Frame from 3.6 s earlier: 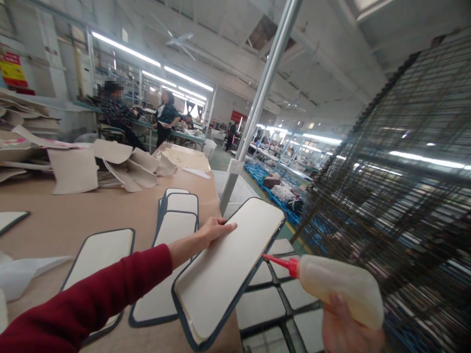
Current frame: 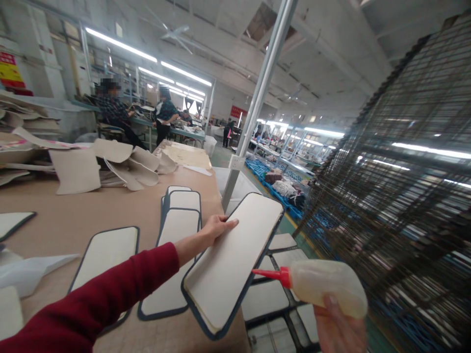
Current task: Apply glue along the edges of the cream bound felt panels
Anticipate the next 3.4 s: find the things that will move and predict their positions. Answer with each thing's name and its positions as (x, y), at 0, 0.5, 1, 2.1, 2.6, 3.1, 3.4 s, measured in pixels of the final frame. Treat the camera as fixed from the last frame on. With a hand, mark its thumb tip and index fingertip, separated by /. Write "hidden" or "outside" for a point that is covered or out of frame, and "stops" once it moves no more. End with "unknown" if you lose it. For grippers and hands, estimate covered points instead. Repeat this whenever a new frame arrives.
cream felt panel with dark binding: (235, 260) (237, 262) (236, 261) (233, 250) (249, 271) (268, 284) (282, 294)
glue squeeze bottle with red nozzle: (318, 287) (319, 284) (316, 286) hidden (328, 268) (329, 312) (326, 324)
left hand: (242, 222)/(237, 224) (243, 223)/(240, 226) (243, 222)/(238, 225) (239, 217)/(232, 221) (256, 237)/(249, 235) (274, 258)/(274, 252) (289, 272)/(290, 264)

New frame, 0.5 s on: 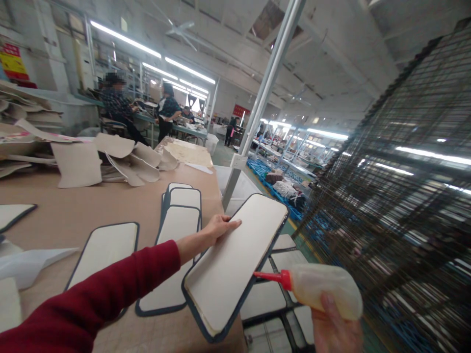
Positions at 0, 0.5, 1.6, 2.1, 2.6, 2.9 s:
cream felt panel with dark binding: (237, 262) (236, 261) (233, 249) (249, 272) (268, 285) (282, 296)
glue squeeze bottle with red nozzle: (319, 287) (317, 289) hidden (329, 272) (329, 316) (325, 328)
left hand: (244, 223)/(240, 225) (244, 222)/(239, 225) (240, 216)/(233, 220) (257, 238)/(250, 235) (275, 260)/(274, 254) (290, 274)/(290, 266)
right hand: (322, 290)/(328, 281) (313, 295)/(316, 296) unknown

